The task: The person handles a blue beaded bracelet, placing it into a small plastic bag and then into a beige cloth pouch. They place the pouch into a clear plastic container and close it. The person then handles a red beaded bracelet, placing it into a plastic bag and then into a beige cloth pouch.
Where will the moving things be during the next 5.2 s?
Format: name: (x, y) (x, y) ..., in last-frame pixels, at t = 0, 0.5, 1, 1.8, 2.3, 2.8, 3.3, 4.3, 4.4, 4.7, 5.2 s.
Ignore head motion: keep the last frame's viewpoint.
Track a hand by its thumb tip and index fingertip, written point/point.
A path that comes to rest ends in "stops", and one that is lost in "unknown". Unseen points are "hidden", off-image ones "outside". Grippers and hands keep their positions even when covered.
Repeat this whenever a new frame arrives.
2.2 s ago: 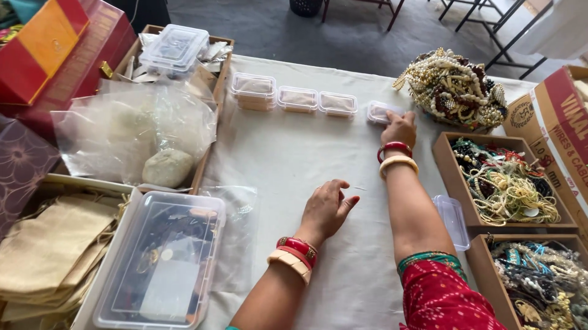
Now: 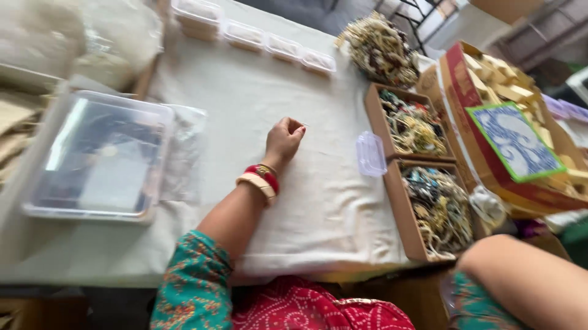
beige drawstring cloth pouch: (13, 116) (13, 116) outside (197, 173) stops
red beaded bracelet: hidden hidden hidden hidden hidden hidden (421, 100) (459, 80) (470, 74) (510, 51) (356, 80)
left hand: (305, 128)/(302, 129) (296, 119)/(289, 120) (311, 109)/(313, 117) (270, 96)/(280, 92) (269, 101)/(270, 103) (278, 102)/(277, 108) (284, 104)/(282, 111) (281, 107)/(278, 113) (281, 108)/(278, 114) (283, 108)/(279, 114) (290, 105)/(291, 97)

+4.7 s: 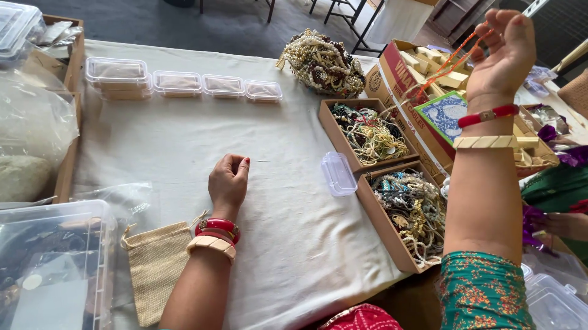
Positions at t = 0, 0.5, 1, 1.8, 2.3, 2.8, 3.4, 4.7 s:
red beaded bracelet: (446, 66) (310, 125) (260, 172) (284, 160) stops
left hand: (246, 158)/(245, 164) (251, 157)/(252, 148) (241, 160)/(238, 154) (266, 182)/(262, 176) (273, 182)/(272, 171) (273, 182)/(270, 168) (278, 182)/(274, 167) (283, 180)/(278, 177)
right hand: (522, 17)/(506, 19) (338, 115)/(321, 101) (292, 173)/(288, 163) (284, 185)/(284, 181) (283, 181)/(283, 170) (283, 179)/(283, 176) (285, 177)/(286, 175) (288, 176)/(288, 176)

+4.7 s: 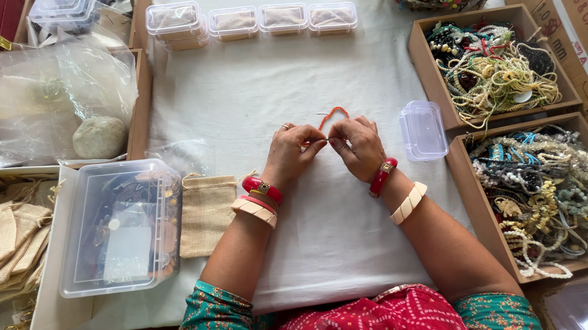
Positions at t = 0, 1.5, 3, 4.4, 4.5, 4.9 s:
red beaded bracelet: (333, 116) (331, 117) (329, 116) (334, 131) (326, 119) (331, 138)
left hand: (326, 143)/(321, 139) (328, 140)/(322, 141) (330, 135)/(322, 138) (316, 124)/(324, 132) (300, 113)/(313, 114) (322, 130)/(325, 127)
right hand: (332, 138)/(333, 138) (332, 136)/(334, 139) (330, 124)/(335, 132) (337, 118)/(344, 121) (337, 119)/(343, 122) (333, 129)/(338, 129)

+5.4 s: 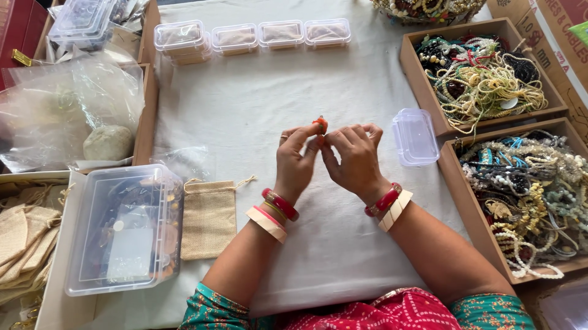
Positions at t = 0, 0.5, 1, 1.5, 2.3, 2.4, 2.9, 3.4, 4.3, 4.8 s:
red beaded bracelet: (321, 127) (324, 142) (325, 141) (328, 137) (343, 129) (345, 129) (342, 133) (343, 131) (349, 140) (353, 140)
small clear plastic bag: hidden hidden hidden hidden hidden hidden hidden hidden (72, 96) (46, 70)
left hand: (315, 134)/(320, 123) (324, 139)/(323, 145) (328, 143)/(320, 146) (322, 142)/(318, 132) (297, 129)/(293, 122) (289, 125)/(285, 119) (240, 201)/(206, 185) (226, 169)/(204, 149) (113, 102)/(91, 110) outside
right hand: (322, 144)/(326, 142) (322, 146)/(326, 127) (327, 145)/(323, 140) (333, 138)/(332, 136) (345, 129)/(333, 125) (345, 129)/(333, 125) (341, 132)/(330, 130) (342, 132)/(334, 131) (349, 138)/(339, 136) (354, 138)/(343, 135)

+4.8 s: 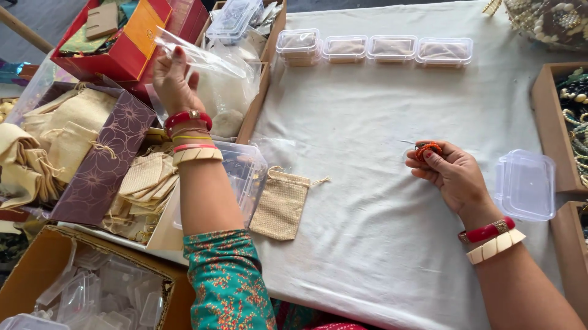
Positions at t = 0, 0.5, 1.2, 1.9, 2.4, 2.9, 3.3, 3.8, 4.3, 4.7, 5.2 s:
red beaded bracelet: (428, 151) (423, 145) (464, 135) (436, 151) hidden hidden hidden hidden hidden hidden (404, 170)
small clear plastic bag: (202, 57) (332, 95) (380, 133) (402, 128) (407, 139) (406, 148) (401, 143) (391, 145) (379, 142) (393, 140) (416, 152)
left hand: (180, 51)/(178, 61) (325, 92)/(324, 72) (388, 154)/(404, 145) (403, 140)/(408, 134) (404, 142)/(399, 120) (410, 152)/(411, 144) (390, 139)/(392, 132) (398, 139)/(396, 139) (402, 140)/(402, 141) (382, 122)/(385, 123) (398, 144)/(390, 115)
right hand: (429, 149)/(418, 145) (425, 145)/(417, 140) (466, 132)/(459, 123) (417, 152)/(420, 141) (418, 151)/(416, 147) (421, 150)/(422, 148) (422, 151)/(422, 150) (425, 142)/(419, 137) (412, 152)/(415, 138) (393, 161)/(420, 118) (439, 150)/(450, 103)

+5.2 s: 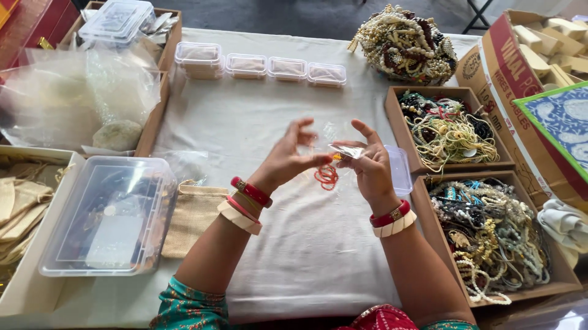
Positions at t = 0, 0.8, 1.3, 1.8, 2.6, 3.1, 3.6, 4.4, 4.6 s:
red beaded bracelet: (326, 176) (318, 158) (336, 165) (343, 162) stops
small clear plastic bag: (334, 160) (316, 135) (326, 132) (329, 133) (334, 136) (331, 137) (316, 136) (332, 139) (333, 136)
left hand: (324, 153)/(313, 129) (287, 125)/(284, 128) (290, 125)/(291, 123) (287, 123)/(296, 130) (304, 137)/(298, 131) (306, 137)/(294, 108) (285, 122)/(270, 108) (310, 142)/(317, 127) (307, 144)/(312, 121)
right hand: (352, 158)/(355, 122) (347, 144)/(343, 138) (364, 136)/(361, 138) (359, 141)/(356, 141) (360, 142)/(357, 143) (363, 141)/(358, 142) (343, 152)/(364, 119) (350, 153)/(352, 132) (352, 155)/(355, 131)

